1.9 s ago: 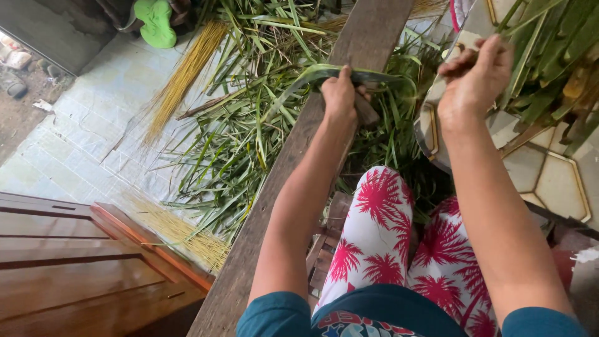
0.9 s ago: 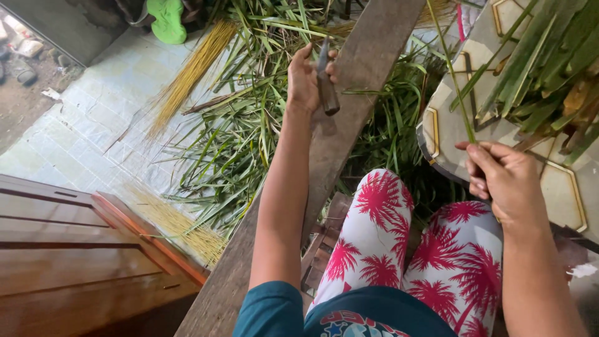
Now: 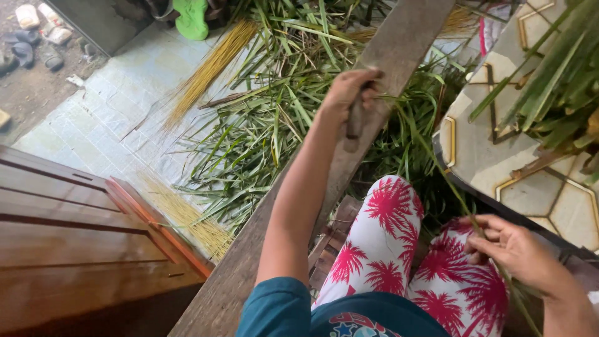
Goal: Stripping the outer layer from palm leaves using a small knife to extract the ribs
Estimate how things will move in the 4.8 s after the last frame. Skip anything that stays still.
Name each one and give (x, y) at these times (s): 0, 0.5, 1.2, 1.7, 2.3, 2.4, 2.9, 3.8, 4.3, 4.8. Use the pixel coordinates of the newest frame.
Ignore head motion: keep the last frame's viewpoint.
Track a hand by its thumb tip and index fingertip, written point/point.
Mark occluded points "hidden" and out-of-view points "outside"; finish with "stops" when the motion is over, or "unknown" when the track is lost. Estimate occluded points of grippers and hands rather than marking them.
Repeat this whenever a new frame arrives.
small wooden-handled knife: (357, 107) (403, 112) (382, 96) (382, 100) (384, 102) (385, 103) (395, 115) (396, 117) (392, 112) (378, 102)
thin palm leaf rib: (449, 183) (434, 134) (433, 121) (432, 125) (428, 125) (429, 122) (433, 120) (435, 119) (435, 121) (428, 123)
left hand: (378, 73)/(382, 81) (421, 99)/(427, 104) (387, 74)/(390, 68) (400, 77)/(400, 84) (399, 75)/(403, 77) (399, 77)/(401, 76) (415, 92)/(418, 91) (418, 98)/(420, 94) (414, 95)/(416, 93) (397, 80)/(400, 76)
right hand: (469, 241)/(458, 223) (424, 117)/(421, 122) (423, 97)/(419, 98) (423, 105)/(418, 105) (420, 109)/(415, 107) (422, 108)/(418, 106) (425, 104)/(421, 109) (425, 105)/(420, 105) (423, 104)/(417, 103) (419, 107)/(413, 105)

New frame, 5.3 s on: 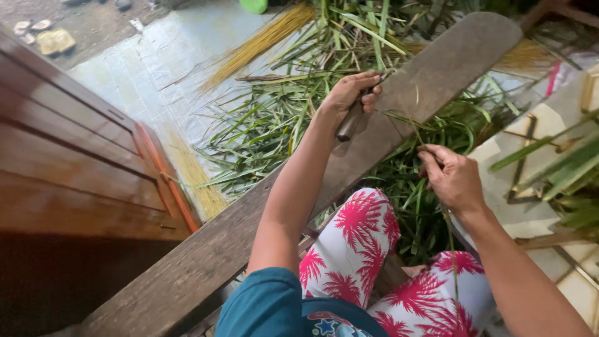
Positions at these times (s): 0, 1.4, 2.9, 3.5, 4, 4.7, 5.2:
small wooden-handled knife: (360, 101) (413, 144) (408, 143) (381, 119) (337, 92) (403, 139) (380, 111)
thin palm leaf rib: (432, 164) (449, 143) (445, 140) (435, 144) (425, 148) (443, 138) (436, 141)
left hand: (379, 78)/(382, 73) (436, 135)/(448, 132) (434, 136)/(444, 134) (406, 101)/(418, 101) (349, 67)/(356, 58) (429, 132)/(439, 129) (402, 97)/(409, 94)
right hand: (423, 154)/(418, 149) (447, 139)/(438, 148) (442, 139)/(434, 150) (434, 145)/(423, 150) (424, 151)/(415, 158) (439, 141)/(432, 147) (432, 146)/(424, 151)

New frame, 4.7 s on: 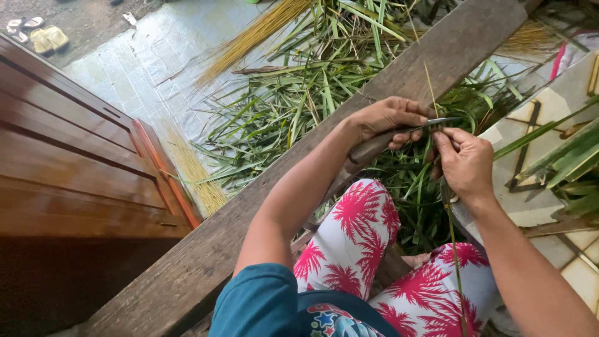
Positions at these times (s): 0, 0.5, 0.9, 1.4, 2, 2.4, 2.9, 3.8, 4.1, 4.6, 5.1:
small wooden-handled knife: (398, 132) (374, 103) (343, 87) (359, 110) (368, 99) (404, 136) (391, 126) (350, 93) (398, 125) (398, 125) (377, 103)
thin palm leaf rib: (439, 129) (432, 133) (424, 138) (435, 127) (424, 134) (439, 119) (432, 120) (430, 121) (444, 115) (437, 113) (426, 119)
left hand: (424, 124)/(435, 120) (395, 88)/(403, 85) (360, 63)/(371, 55) (391, 81)/(404, 74) (382, 71)/(390, 66) (428, 128)/(440, 126) (418, 114)/(424, 115) (368, 66)/(376, 64) (426, 117)/(441, 111) (425, 116)/(435, 114) (401, 85)/(400, 86)
right hand: (435, 133)/(428, 139) (427, 138)/(419, 144) (422, 144)/(415, 148) (433, 135)/(424, 141) (425, 138)/(419, 144) (438, 133)/(433, 135) (434, 132)/(429, 139) (430, 135)/(428, 142) (440, 129)/(441, 132) (438, 131)/(441, 131) (429, 139)/(429, 140)

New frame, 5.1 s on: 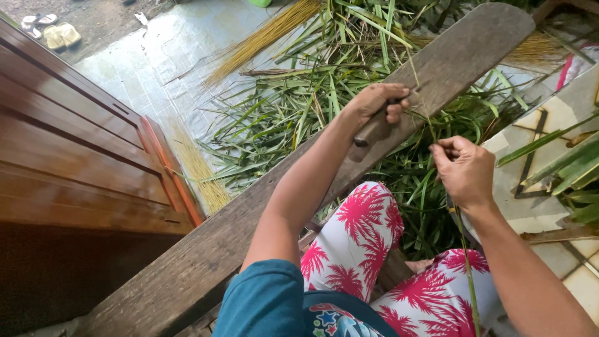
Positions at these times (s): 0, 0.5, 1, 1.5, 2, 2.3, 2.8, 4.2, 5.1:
small wooden-handled knife: (384, 110) (375, 114) (393, 126) (370, 99) (337, 73) (371, 111) (390, 121) (391, 120) (396, 128)
thin palm leaf rib: (431, 126) (434, 129) (435, 126) (424, 132) (415, 137) (435, 125) (434, 124) (435, 110) (433, 109)
left hand: (407, 92)/(407, 93) (403, 93)/(417, 86) (420, 118)/(429, 115) (388, 80)/(396, 75) (337, 49)/(341, 44) (396, 89)/(408, 86) (416, 110)/(424, 107) (417, 106)/(424, 108) (426, 118)/(426, 122)
right hand: (434, 146)/(434, 147) (435, 145)/(435, 147) (435, 143)/(439, 144) (428, 150)/(430, 150) (420, 156)/(420, 158) (435, 144)/(433, 151) stops

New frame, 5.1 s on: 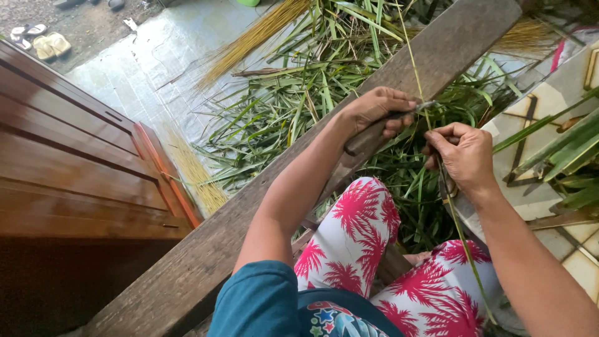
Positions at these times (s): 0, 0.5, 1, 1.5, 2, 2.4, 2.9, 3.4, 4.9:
small wooden-handled knife: (387, 120) (361, 100) (403, 130) (387, 114) (355, 85) (395, 127) (381, 107) (370, 103) (375, 104)
thin palm leaf rib: (422, 98) (418, 99) (436, 94) (418, 95) (412, 103) (428, 92) (416, 93) (420, 92) (411, 92)
left hand: (416, 108)/(416, 111) (382, 77)/(390, 72) (428, 123)/(431, 120) (411, 100)/(408, 103) (362, 60)/(372, 59) (423, 119)/(427, 117) (404, 94)/(403, 95) (395, 85)/(405, 81) (394, 80)/(406, 75)
right hand: (427, 132)/(427, 138) (424, 135)/(428, 140) (438, 130)/(442, 133) (424, 134)/(429, 139) (420, 137)/(424, 146) (430, 129)/(435, 136) (424, 135)/(430, 141) (426, 134)/(433, 138) (427, 133)/(427, 138)

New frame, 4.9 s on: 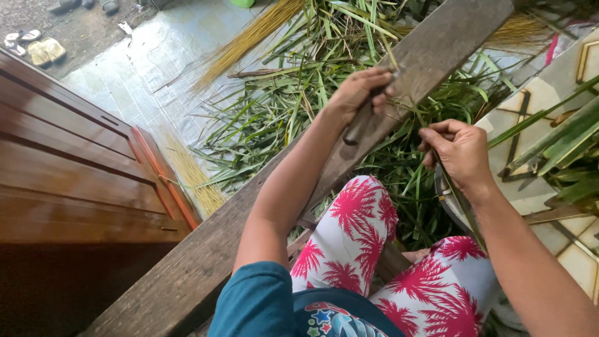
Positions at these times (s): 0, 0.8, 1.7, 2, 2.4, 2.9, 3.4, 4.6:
small wooden-handled knife: (370, 101) (398, 127) (353, 94) (361, 104) (402, 129) (370, 102) (371, 113) (392, 128)
thin palm leaf rib: (404, 89) (425, 77) (392, 88) (412, 76) (420, 75) (397, 77) (410, 72) (414, 66)
left hand: (388, 77)/(399, 71) (424, 116)/(425, 114) (367, 68)/(375, 66) (384, 82)/(396, 77) (425, 119)/(430, 116) (384, 85)/(392, 83) (397, 96)/(409, 91) (418, 117)/(426, 114)
right hand: (422, 130)/(422, 134) (433, 123)/(435, 129) (416, 136)/(420, 142) (425, 127)/(430, 133) (433, 126)/(439, 130) (419, 133)/(426, 136) (424, 129)/(430, 137) (430, 125)/(432, 131)

